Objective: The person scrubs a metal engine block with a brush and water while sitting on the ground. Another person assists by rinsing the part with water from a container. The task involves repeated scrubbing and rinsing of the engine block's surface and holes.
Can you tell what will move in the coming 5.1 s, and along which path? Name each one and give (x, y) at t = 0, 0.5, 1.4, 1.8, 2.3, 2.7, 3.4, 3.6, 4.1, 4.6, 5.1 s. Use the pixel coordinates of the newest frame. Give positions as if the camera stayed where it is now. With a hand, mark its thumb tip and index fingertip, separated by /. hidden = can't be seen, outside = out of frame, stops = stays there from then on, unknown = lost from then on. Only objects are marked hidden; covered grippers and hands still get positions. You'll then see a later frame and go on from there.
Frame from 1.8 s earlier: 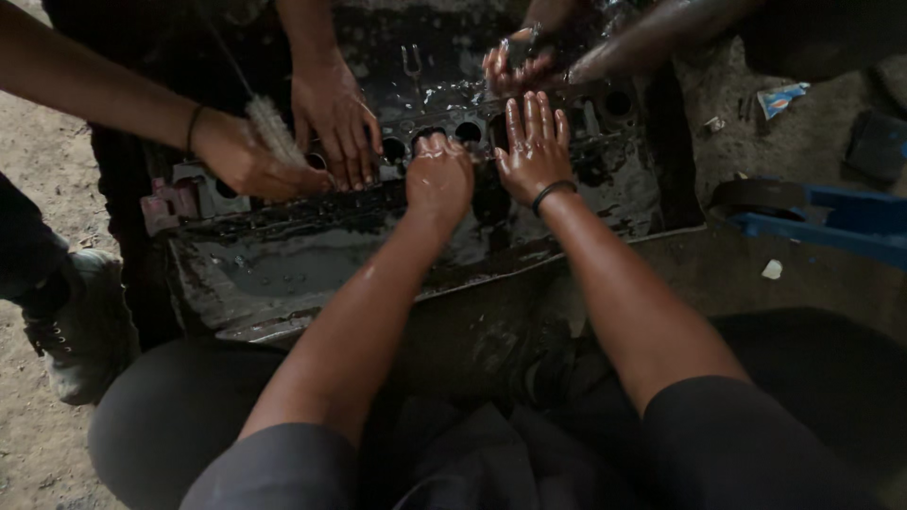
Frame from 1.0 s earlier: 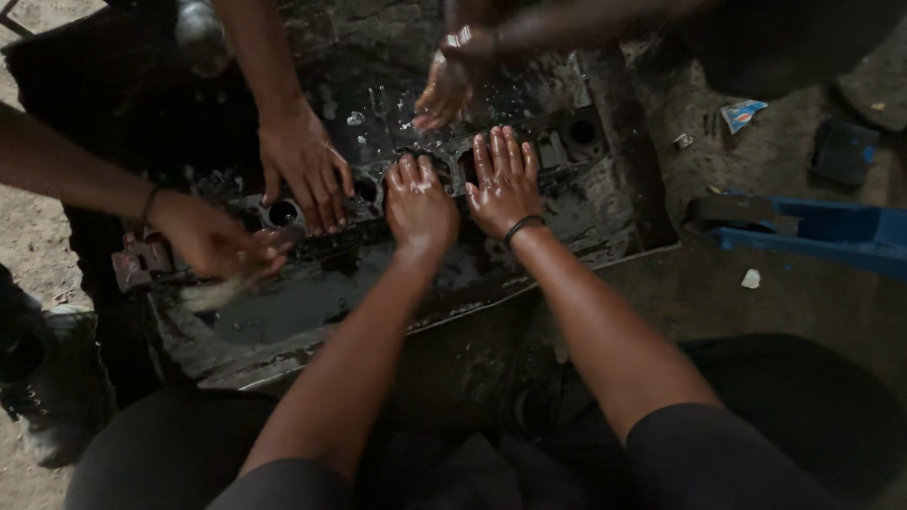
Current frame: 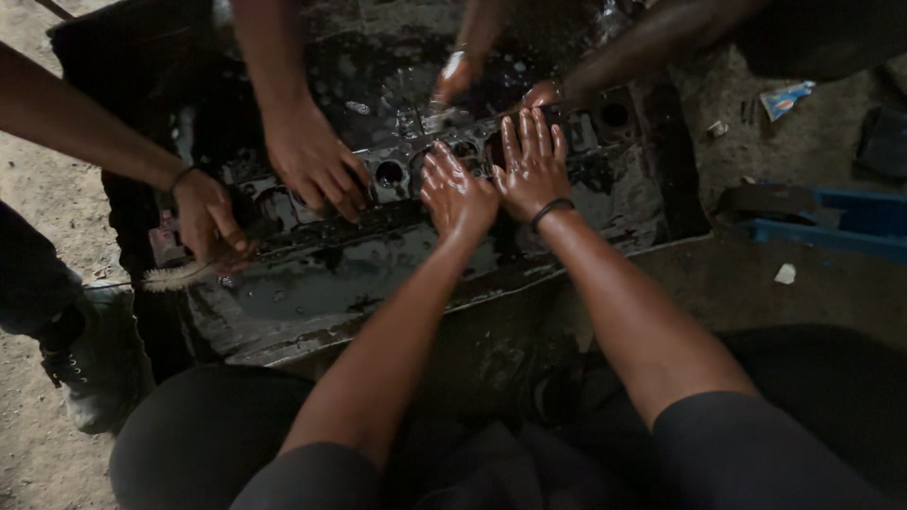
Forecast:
small dark reddish scrubbing rag: (437, 162) (436, 166) (448, 171) (437, 195) (428, 173) (425, 165) (428, 172) (423, 172) (421, 163) (428, 165) (445, 185)
left hand: (483, 178)/(432, 142) (461, 191)/(448, 160) (440, 214)/(425, 187) (425, 206)/(415, 168) (434, 221)/(413, 208) (435, 214)/(437, 167) (432, 223)/(424, 200) (440, 217)/(429, 197) (448, 184)/(429, 166) (447, 194)/(443, 191) (443, 212)/(416, 155)

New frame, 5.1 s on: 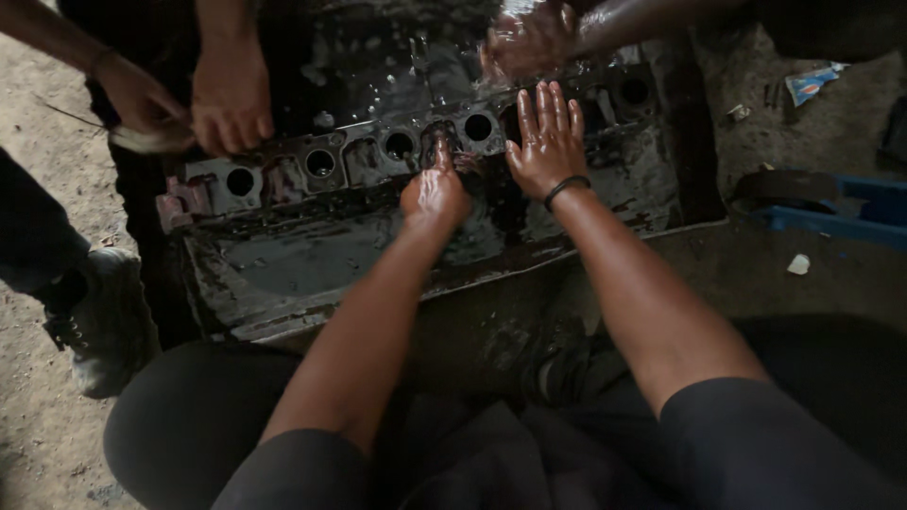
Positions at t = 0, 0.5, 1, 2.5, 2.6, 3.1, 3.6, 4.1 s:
small dark reddish scrubbing rag: (459, 163) (461, 168) (461, 176) (438, 137) (437, 135) (444, 139) (449, 142) (436, 142)
left hand: (456, 191)/(430, 131) (458, 187)/(447, 164) (470, 198)/(462, 196) (457, 172)/(444, 131) (453, 166)/(446, 131) (487, 194)/(454, 147) (455, 164)/(451, 136) (455, 186)/(447, 139)

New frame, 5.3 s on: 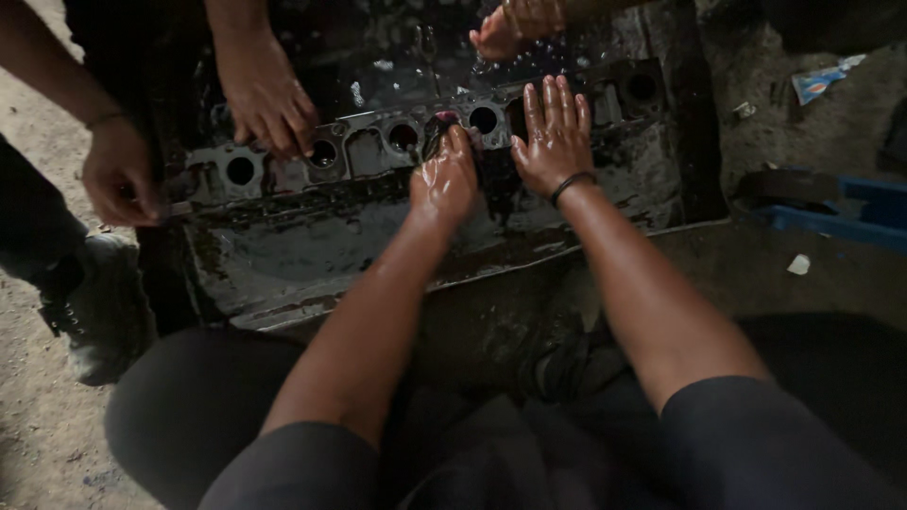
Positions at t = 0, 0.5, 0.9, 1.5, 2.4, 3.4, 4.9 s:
small dark reddish scrubbing rag: (442, 130) (444, 138) (443, 135) (480, 165) (517, 112) (530, 131) (519, 130)
left hand: (463, 165)/(449, 120) (485, 201)/(451, 134) (466, 187)/(448, 122) (484, 185)/(486, 177) (453, 131)/(436, 85) (467, 147)/(439, 101) (467, 150)/(445, 101)
right hand: (514, 139)/(532, 83) (515, 139)/(534, 83) (514, 141)/(531, 86) (499, 164)/(504, 154) (509, 148)/(522, 117) (536, 160)/(545, 151) (518, 161)/(528, 144)

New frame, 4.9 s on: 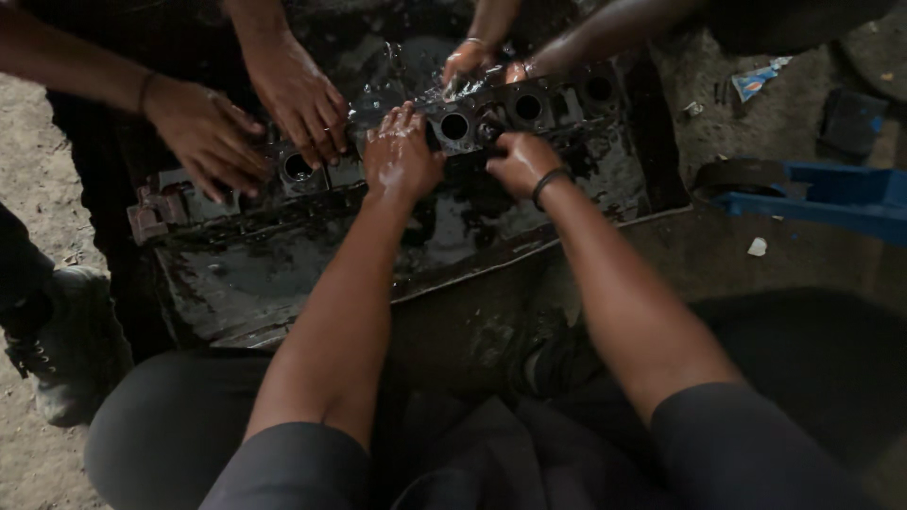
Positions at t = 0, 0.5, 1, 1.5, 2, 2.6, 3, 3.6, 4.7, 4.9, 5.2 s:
right hand: (493, 163)/(501, 147) (498, 148)/(496, 125) (502, 156)/(497, 137) (484, 159)/(496, 117) (485, 162)/(493, 140) (480, 154)/(485, 139) (487, 146)/(497, 140) (493, 154)/(490, 125) (491, 161)/(490, 123) (496, 160)/(493, 140) (483, 172)/(493, 118)

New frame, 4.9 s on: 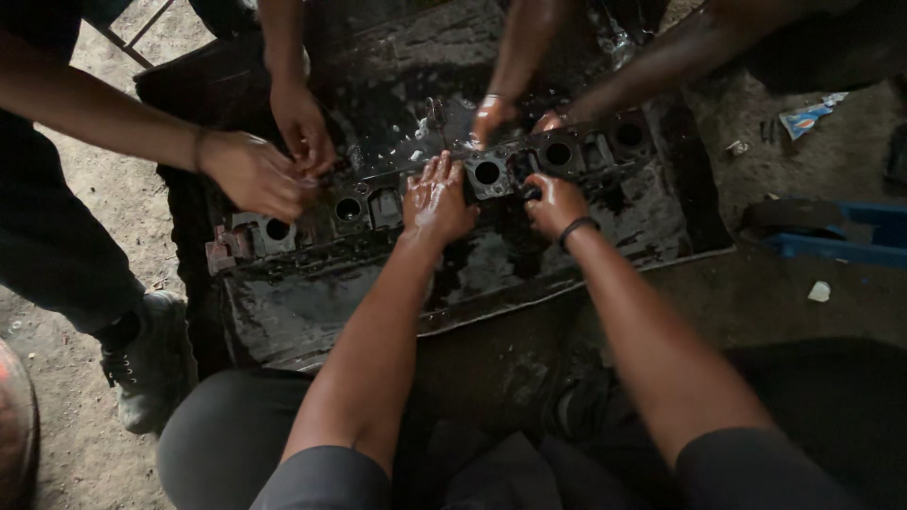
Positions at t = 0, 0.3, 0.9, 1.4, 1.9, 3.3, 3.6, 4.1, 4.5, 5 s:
small dark reddish scrubbing rag: (529, 186) (525, 175) (528, 189) (526, 169) (534, 198) (597, 161) (584, 166) (593, 168) (592, 157) (590, 170)
left hand: (476, 212)/(456, 158) (473, 210)/(455, 157) (477, 213)/(459, 159) (477, 213)/(459, 157) (476, 213)/(459, 157) (502, 239)/(490, 163) stops
right hand: (528, 203)/(525, 183) (515, 215)/(526, 163) (529, 203)/(527, 186) (517, 193)/(518, 169) (536, 205)/(533, 189) (589, 179)/(592, 176) (573, 195)/(590, 144) (590, 173)/(592, 164) (585, 177)/(595, 141) (588, 183)/(592, 159)

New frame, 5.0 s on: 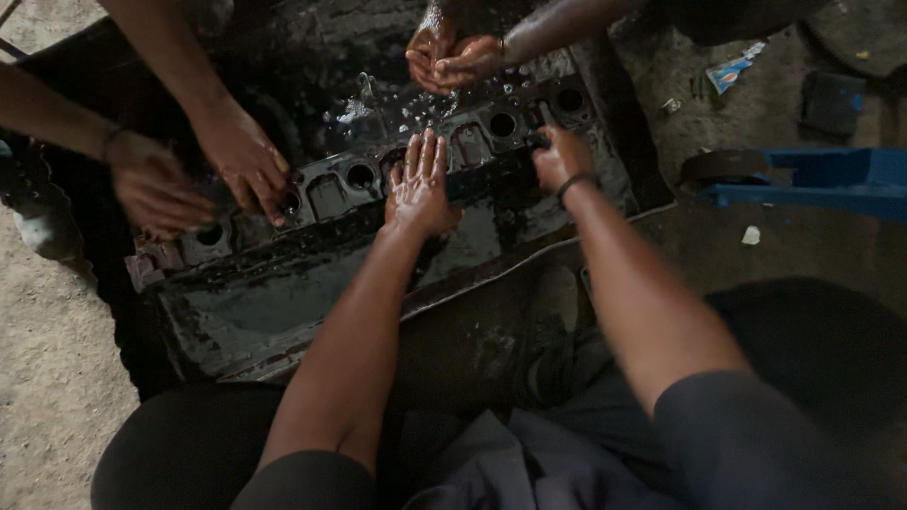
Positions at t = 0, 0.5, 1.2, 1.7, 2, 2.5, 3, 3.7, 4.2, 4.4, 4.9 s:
small dark reddish scrubbing rag: (540, 139) (539, 124) (520, 225) (516, 214) (495, 213) (471, 206) (424, 153) (444, 115) (482, 117) (480, 111) (483, 131)
right hand: (539, 152)/(540, 127) (538, 129)/(531, 115) (513, 225)/(515, 224) (506, 231)/(508, 201) (496, 231)/(502, 212) (468, 217)/(470, 207) (432, 172)/(437, 146) (448, 144)/(435, 120) (479, 142)/(477, 116) (478, 133)/(480, 105) (485, 157)/(478, 135)

